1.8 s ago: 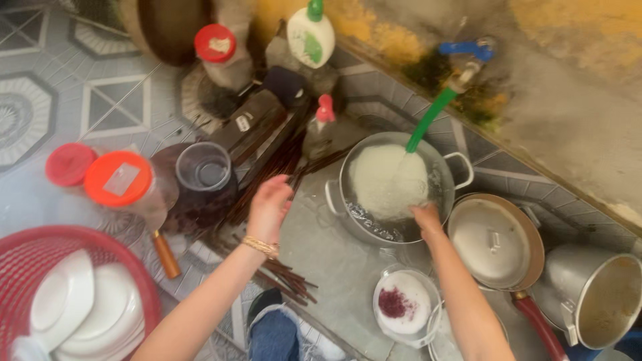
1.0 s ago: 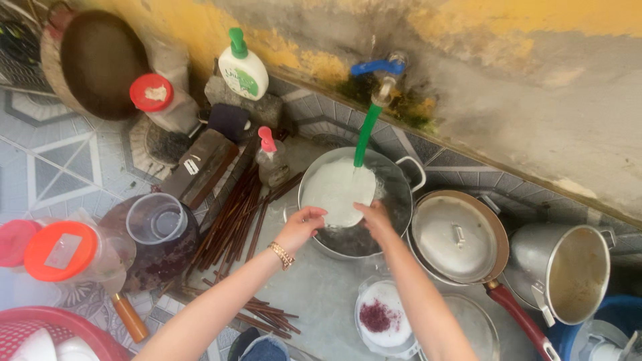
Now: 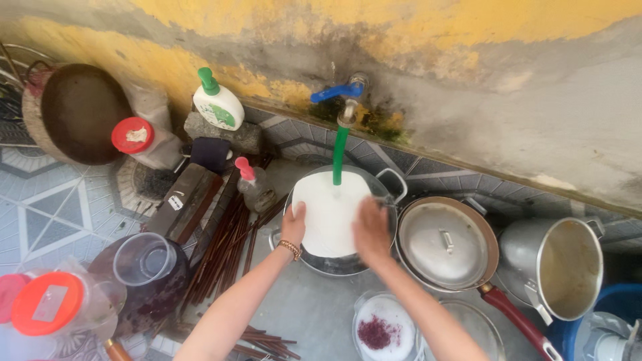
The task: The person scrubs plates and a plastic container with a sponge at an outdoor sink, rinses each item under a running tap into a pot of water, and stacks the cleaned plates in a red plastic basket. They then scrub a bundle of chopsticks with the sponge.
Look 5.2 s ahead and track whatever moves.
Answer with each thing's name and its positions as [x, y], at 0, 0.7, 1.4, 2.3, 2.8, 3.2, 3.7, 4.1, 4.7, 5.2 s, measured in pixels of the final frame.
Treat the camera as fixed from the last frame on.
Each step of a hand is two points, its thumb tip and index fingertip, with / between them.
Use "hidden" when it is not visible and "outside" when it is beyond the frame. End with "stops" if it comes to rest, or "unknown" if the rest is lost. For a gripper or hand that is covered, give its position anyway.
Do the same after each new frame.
white square plate: [331, 213] [342, 206] [355, 215] [340, 209] [272, 222] [66, 314] outside outside outside outside
left hand: [302, 204]/[305, 203] [295, 200]/[307, 221] [306, 204]/[319, 215] [302, 210]/[304, 203] [266, 234]/[247, 212] [104, 334]/[60, 319] outside outside outside [146, 286]/[140, 278]
right hand: [357, 222]/[365, 197] [312, 241]/[310, 218] [347, 268]/[335, 244] [373, 198]/[367, 198] [323, 206]/[315, 200] [221, 234]/[212, 232] [208, 257]/[205, 265] [228, 246]/[224, 252] [325, 192]/[321, 194] [369, 219]/[379, 206]

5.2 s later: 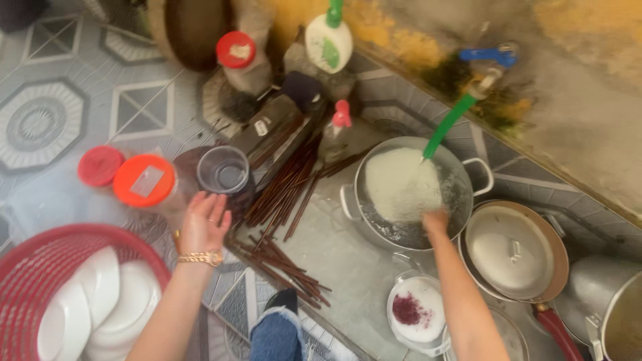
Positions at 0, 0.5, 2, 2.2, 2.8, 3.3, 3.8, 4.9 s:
white square plate: [401, 183] [398, 183] [420, 192] [401, 188] [519, 227] [434, 194] [401, 189] [198, 202]
left hand: [210, 201]/[204, 193] [287, 201]/[289, 192] [376, 192]/[371, 166] [358, 190]/[353, 173] [414, 193]/[433, 219] [377, 179]/[383, 172] [350, 179]/[352, 181] [176, 238]/[164, 227]
right hand: [419, 209]/[433, 199] [416, 188]/[440, 180] [429, 208]/[435, 196] [413, 204]/[416, 190] [527, 237]/[527, 222] [462, 211]/[457, 199] [429, 201]/[430, 186] [328, 181]/[320, 175]

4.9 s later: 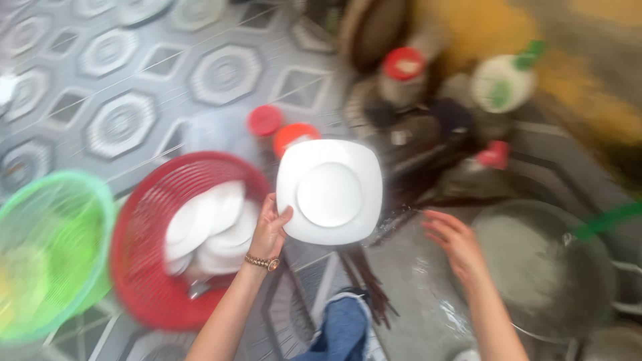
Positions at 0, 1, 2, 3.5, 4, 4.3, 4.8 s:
white square plate: [329, 192] [188, 222] [198, 219] stops
white square plate: [522, 256] [522, 256] [522, 256] [543, 282] [515, 265] [528, 290] [551, 301]
white round plate: hidden hidden hidden [515, 292] [497, 275] [512, 310] [525, 311]
left hand: [289, 208]/[283, 195] [185, 234]/[195, 242] [361, 218]/[365, 208] [493, 260]/[495, 246] [477, 246]/[476, 230] [479, 286]/[483, 265] [487, 286]/[489, 272]
right hand: [437, 223]/[430, 213] [457, 230]/[450, 227] [506, 298]/[517, 298] [541, 322]/[552, 309] [518, 310]/[526, 294] [540, 330]/[532, 317] [569, 330]/[585, 321]

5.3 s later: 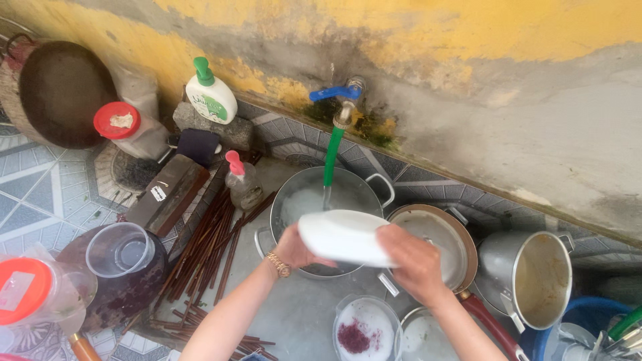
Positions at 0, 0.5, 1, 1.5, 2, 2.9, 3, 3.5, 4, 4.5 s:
white square plate: [346, 236] [337, 226] [327, 221] [309, 219] [295, 228] [94, 307] [58, 336] outside outside outside
white round plate: [346, 244] [357, 250] [330, 233] [328, 222] [326, 214] [271, 225] [234, 228] outside outside outside
left hand: [311, 218]/[338, 224] [305, 222]/[311, 219] [305, 221]/[301, 214] [278, 205]/[283, 208] [255, 213]/[266, 217] [33, 350]/[58, 325] outside outside outside outside
right hand: [388, 250]/[379, 232] [370, 246]/[374, 212] [370, 214]/[363, 212] [355, 213]/[343, 208] [359, 218]/[352, 212] [329, 206]/[322, 205] [299, 203]/[292, 202] [121, 290]/[118, 291] outside outside

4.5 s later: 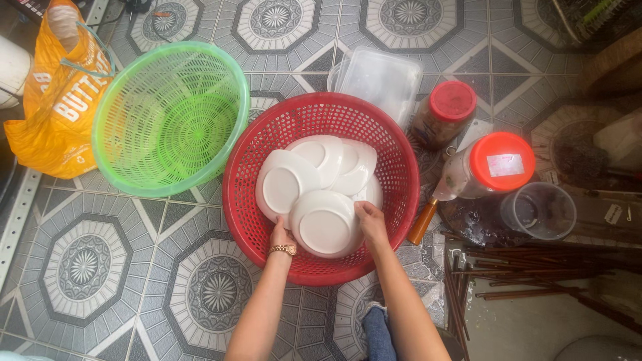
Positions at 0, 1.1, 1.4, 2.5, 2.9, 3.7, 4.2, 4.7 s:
white square plate: [287, 187] [291, 218] stops
white round plate: [325, 224] [329, 240] stops
small white saucer: hidden hidden outside outside [600, 341] outside outside outside
left hand: [276, 207]/[289, 205] [514, 323]/[531, 306] outside outside [632, 353]/[630, 335] outside outside outside
right hand: [355, 204]/[350, 207] outside outside outside outside outside outside outside

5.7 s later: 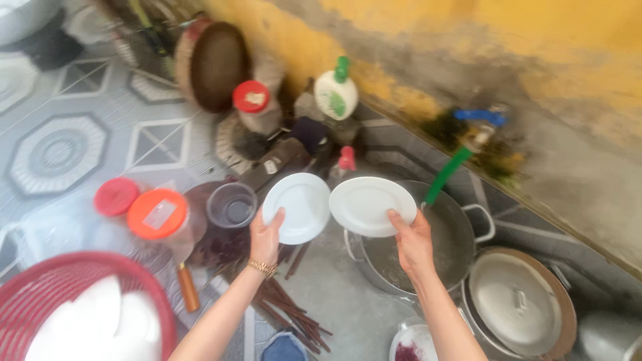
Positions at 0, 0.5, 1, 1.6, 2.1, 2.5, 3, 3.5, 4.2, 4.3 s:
small white saucer: [297, 208] [268, 223] [158, 288] [193, 270] [146, 291] hidden hidden hidden hidden hidden
small white saucer: [372, 207] [268, 217] [154, 285] [194, 266] [148, 289] hidden hidden hidden hidden hidden
bundle of brown chopsticks: [291, 316] [291, 316] [291, 316] [291, 316] [291, 316] [291, 316] [266, 329] [303, 307] [368, 346] [374, 357]
left hand: [283, 210]/[282, 199] [256, 223]/[259, 216] [133, 294]/[132, 284] [194, 279]/[186, 262] [203, 297]/[177, 269] [248, 272]/[258, 254] [256, 335]/[271, 317] [289, 315]/[297, 302] [339, 357]/[335, 344] outside/[341, 355]
right hand: [392, 213]/[393, 201] [282, 215]/[286, 199] [212, 234]/[208, 226] [464, 195]/[458, 178] [460, 246]/[450, 229] [428, 279]/[425, 267] outside/[456, 355] outside/[440, 354] outside outside/[394, 350]

